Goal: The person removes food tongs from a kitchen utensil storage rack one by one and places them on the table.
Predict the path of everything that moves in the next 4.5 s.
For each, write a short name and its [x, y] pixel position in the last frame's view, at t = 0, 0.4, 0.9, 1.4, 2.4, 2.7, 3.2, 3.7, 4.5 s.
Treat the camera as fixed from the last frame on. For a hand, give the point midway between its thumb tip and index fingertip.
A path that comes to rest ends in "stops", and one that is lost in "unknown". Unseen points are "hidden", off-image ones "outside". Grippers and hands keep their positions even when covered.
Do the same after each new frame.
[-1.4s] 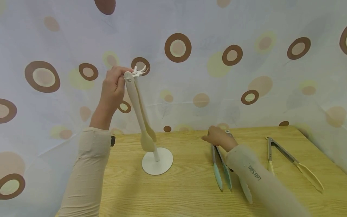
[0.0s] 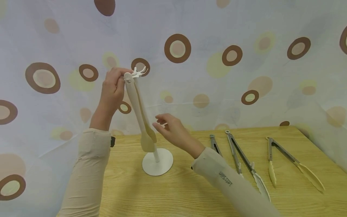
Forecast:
beige plastic tongs: [140, 113] [140, 113] [139, 113] [138, 114] [137, 114] [137, 114] [141, 113] [153, 111] [175, 113]
right hand: [160, 121] [153, 120] [146, 118] [143, 120] [144, 122] [144, 122] [147, 122] [158, 118] [178, 117]

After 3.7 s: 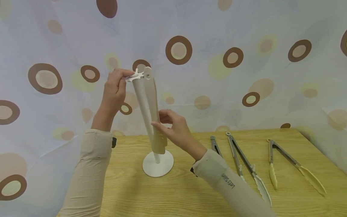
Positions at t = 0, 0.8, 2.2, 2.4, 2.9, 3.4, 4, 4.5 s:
beige plastic tongs: [154, 112] [175, 114] [192, 143] [193, 147] [195, 152] [197, 156] [198, 159] hidden
right hand: [159, 119] [179, 118] [193, 140] [193, 142] [196, 147] [196, 150] [197, 152] unknown

